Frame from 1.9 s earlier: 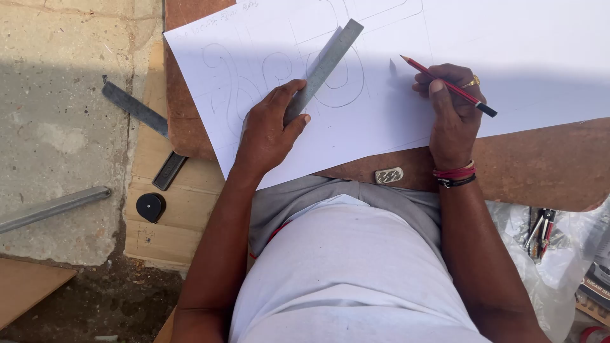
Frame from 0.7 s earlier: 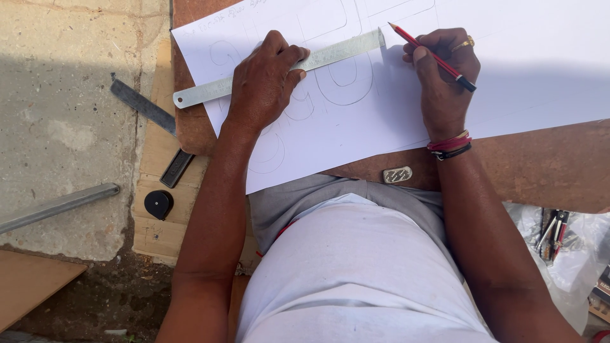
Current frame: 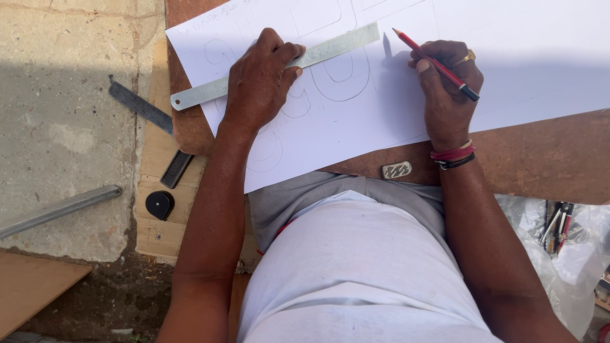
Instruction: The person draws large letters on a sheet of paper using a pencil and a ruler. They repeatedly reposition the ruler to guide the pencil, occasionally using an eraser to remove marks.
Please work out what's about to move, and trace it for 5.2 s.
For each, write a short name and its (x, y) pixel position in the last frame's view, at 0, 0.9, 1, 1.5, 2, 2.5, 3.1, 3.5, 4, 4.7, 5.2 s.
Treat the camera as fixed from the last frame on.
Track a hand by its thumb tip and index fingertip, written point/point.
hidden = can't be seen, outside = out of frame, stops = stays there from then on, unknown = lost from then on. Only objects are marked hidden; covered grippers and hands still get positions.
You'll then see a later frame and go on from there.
steel ruler: (275, 67) (270, 76) (267, 76) (271, 81) stops
red and black pencil: (437, 65) (525, 77) (535, 78) (586, 85) (414, 96) (408, 99) (408, 99) (408, 99) (409, 100) (412, 98) (421, 76)
large white paper sheet with letters: (396, 65) (385, 70) (384, 70) (379, 67) (383, 71) stops
left hand: (301, 72)/(300, 53) (297, 79)/(296, 60) (295, 82)/(294, 63) (297, 86)/(298, 65) stops
right hand: (424, 58)/(425, 48) outside unknown

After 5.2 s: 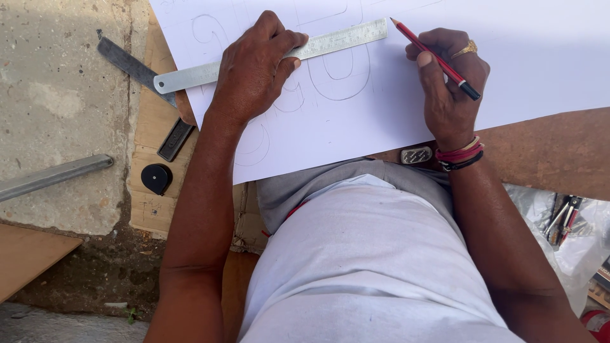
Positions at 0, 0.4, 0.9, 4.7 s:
steel ruler: (271, 56) (271, 56) (271, 57) (322, 52)
red and black pencil: (435, 58) (432, 59) (422, 60) hidden
left hand: (299, 64)/(303, 40) (299, 63)/(303, 40) (300, 64)/(304, 41) (347, 58)/(353, 37)
right hand: (421, 50)/(418, 46) (419, 53)/(423, 50) (407, 53)/(413, 50) unknown

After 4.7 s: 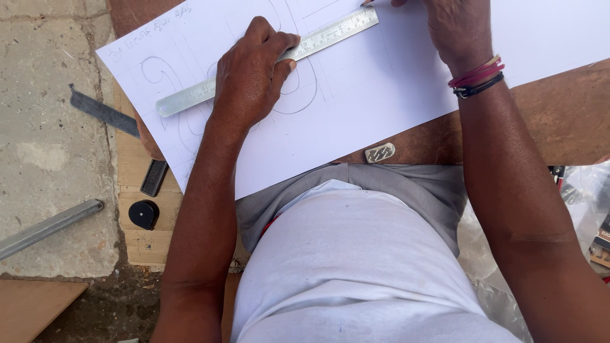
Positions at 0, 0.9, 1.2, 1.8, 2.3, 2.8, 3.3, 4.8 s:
steel ruler: (268, 63) (236, 100) (224, 98) (214, 91) (215, 90) (214, 90) (213, 101) (260, 121)
red and black pencil: hidden (418, 101) (419, 100) outside (384, 2) (387, 2) (445, 90) (428, 95)
left hand: (295, 64)/(295, 43) (262, 101)/(259, 79) (251, 97)/(247, 75) (235, 86)/(228, 65) (235, 86)/(228, 65) (236, 87)/(228, 66) (234, 98)/(224, 76) (287, 123)/(283, 105)

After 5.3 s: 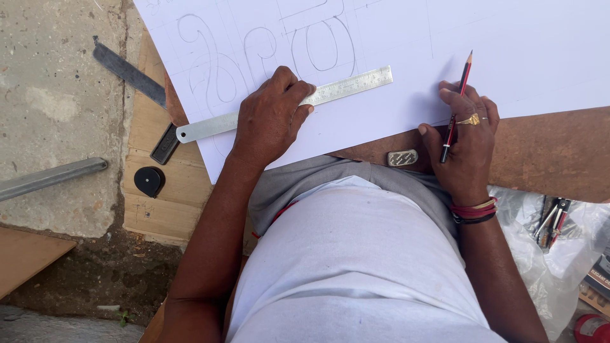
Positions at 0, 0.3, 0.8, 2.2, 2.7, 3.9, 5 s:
steel ruler: (284, 105) (285, 104) (285, 104) (286, 101) (286, 103) (325, 94) (325, 93)
red and black pencil: (457, 107) (446, 106) (440, 137) (419, 113) (477, 99) (514, 55) (436, 44)
left hand: (311, 109)/(310, 92) (311, 109)/(310, 93) (311, 108)/(310, 90) (312, 105)/(311, 87) (311, 107)/(312, 90) (348, 98)/(348, 80) (348, 96)/(349, 78)
right hand: (418, 126)/(440, 94) (423, 116)/(428, 96) (427, 133)/(426, 120) (408, 119)/(410, 105) (465, 102)/(468, 91) (502, 54)/(490, 53) (474, 38)/(450, 41)

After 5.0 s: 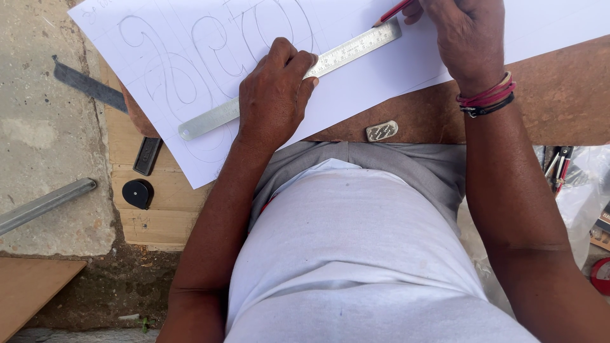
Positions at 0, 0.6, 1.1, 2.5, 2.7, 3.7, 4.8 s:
steel ruler: (290, 81) (290, 80) (290, 82) (238, 102) (238, 102) (240, 80) (245, 78)
red and black pencil: (396, 10) (394, 10) (406, 2) (434, 7) (434, 6) outside (469, 1)
left hand: (315, 80)/(311, 62) (314, 81)/(310, 62) (315, 83)/(311, 63) (260, 101)/(252, 83) (259, 101)/(252, 84) (270, 80)/(263, 62) (275, 77)/(267, 59)
right hand: outside/(411, 3) outside/(410, 6) outside (436, 4)/(425, 2) (437, 5)/(426, 6) outside/(457, 7) (458, 4)/(449, 8)

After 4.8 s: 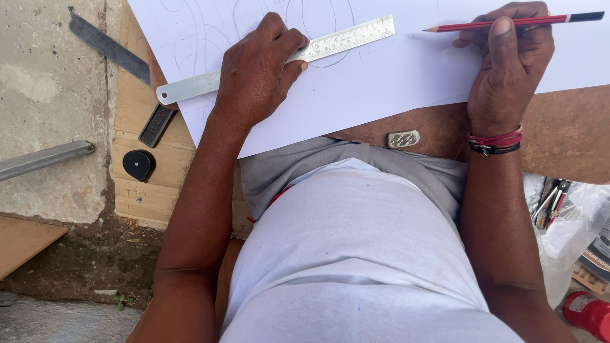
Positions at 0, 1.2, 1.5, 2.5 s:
red and black pencil: (513, 23) (489, 33) (445, 55) (463, 53)
right hand: (503, 24)/(491, 27) (481, 32)/(470, 26) (433, 53)/(432, 36) (445, 53)/(440, 39)

